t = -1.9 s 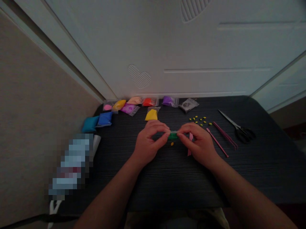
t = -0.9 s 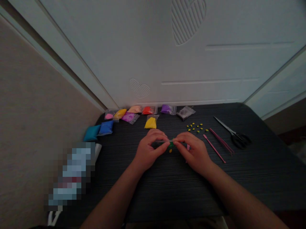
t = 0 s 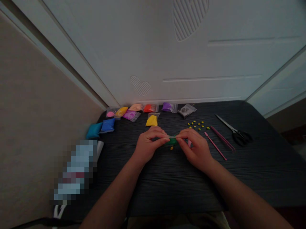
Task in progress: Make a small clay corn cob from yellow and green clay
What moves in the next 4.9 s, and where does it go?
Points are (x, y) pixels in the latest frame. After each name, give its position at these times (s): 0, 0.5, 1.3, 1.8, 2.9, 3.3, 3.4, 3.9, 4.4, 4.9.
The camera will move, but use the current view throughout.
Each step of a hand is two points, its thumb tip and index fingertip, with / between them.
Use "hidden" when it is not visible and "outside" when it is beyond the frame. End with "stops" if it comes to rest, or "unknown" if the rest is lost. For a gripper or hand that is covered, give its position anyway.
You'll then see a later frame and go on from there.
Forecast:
bag of green clay: (172, 141) (172, 138) (161, 126) (134, 122) (135, 126) (135, 126) (135, 126) (135, 126) (135, 126) hidden
small yellow clay piece: (172, 148) (172, 148) (172, 148) (172, 148) (172, 148) (172, 148) (171, 147) (169, 139) (162, 106) (184, 118)
left hand: (168, 140)/(168, 139) (166, 138)/(166, 136) (160, 131)/(160, 126) (135, 122)/(130, 118) (173, 148)/(170, 143) (172, 151)/(170, 147) (171, 150)/(170, 147) (169, 141)/(169, 140) (161, 110)/(160, 107) (171, 125)/(181, 111)
right hand: (180, 140)/(177, 140) (182, 138)/(180, 138) (187, 129)/(184, 121) (176, 137)/(175, 137) (178, 134)/(175, 132) (177, 137)/(174, 134) (177, 137)/(174, 134) (177, 139)/(175, 137) (184, 130)/(179, 127) (209, 125)/(205, 108)

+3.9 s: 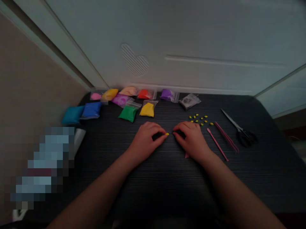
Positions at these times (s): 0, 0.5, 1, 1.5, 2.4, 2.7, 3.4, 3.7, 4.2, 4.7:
small yellow clay piece: (167, 134) (164, 90) hidden (219, 120) hidden hidden hidden hidden hidden hidden
left hand: (167, 137)/(167, 135) (163, 94)/(162, 90) unknown
right hand: (176, 134)/(174, 131) (188, 126)/(181, 121) unknown

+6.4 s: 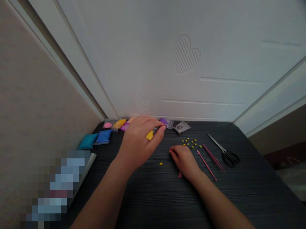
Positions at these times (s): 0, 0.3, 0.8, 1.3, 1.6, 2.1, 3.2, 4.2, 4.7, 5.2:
left hand: (164, 130)/(166, 126) (166, 135)/(167, 137) (160, 142)/(161, 144) (158, 141)/(161, 144) stops
right hand: (172, 152)/(170, 153) (178, 148)/(175, 144) (172, 150)/(175, 152) (177, 146)/(178, 153) (176, 148)/(173, 147) (176, 148)/(174, 146) (177, 147)/(177, 149) (178, 146)/(178, 145) (173, 153)/(172, 152) (173, 156)/(171, 152)

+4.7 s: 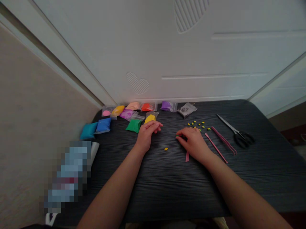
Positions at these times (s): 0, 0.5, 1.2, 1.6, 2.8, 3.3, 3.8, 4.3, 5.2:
right hand: (178, 137)/(177, 137) (178, 140)/(175, 136) (178, 137)/(177, 138) (177, 137)/(178, 137) (173, 136)/(180, 140) (172, 136)/(179, 140) (173, 135)/(180, 139) (175, 131)/(180, 135) (180, 139)/(175, 136)

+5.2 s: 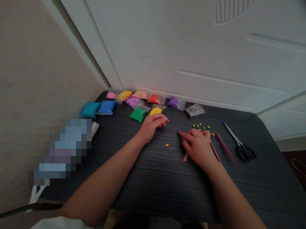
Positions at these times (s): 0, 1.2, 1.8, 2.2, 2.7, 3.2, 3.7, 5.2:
left hand: (166, 118)/(169, 121) (166, 119)/(169, 121) (166, 119)/(169, 121) (166, 119)/(169, 121) (166, 119)/(169, 121) (166, 119)/(169, 121) (166, 119)/(169, 121) (171, 128)/(176, 122)
right hand: (184, 139)/(179, 134) (177, 140)/(178, 131) (174, 147)/(175, 133) (174, 147)/(176, 132) unknown

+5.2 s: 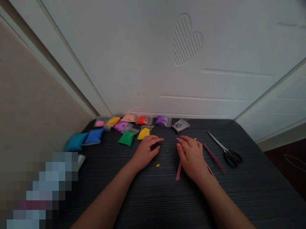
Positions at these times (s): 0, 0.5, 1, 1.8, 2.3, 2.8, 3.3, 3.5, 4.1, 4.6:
tiny green clay piece: (166, 151) (166, 151) (165, 149) (164, 145) (165, 146) stops
flat pink sculpting knife: (179, 169) (175, 155) (174, 154) (168, 152) (168, 154) (167, 155) (168, 156) (167, 155) (178, 149) (182, 152)
left hand: (159, 147)/(164, 141) (164, 151)/(167, 150) (163, 149)/(164, 148) (158, 147)/(163, 144) (159, 149)/(166, 146) (159, 150)/(165, 147) (158, 147)/(162, 144) (159, 147)/(162, 144) (159, 147)/(162, 145) (166, 146)/(168, 145)
right hand: (179, 146)/(176, 141) (178, 156)/(178, 158) (177, 153)/(179, 157) (172, 154)/(170, 153) (170, 154)/(171, 155) (170, 154)/(172, 156) (171, 156)/(173, 158) (171, 155)/(173, 157) (178, 149)/(178, 149) (182, 153)/(178, 149)

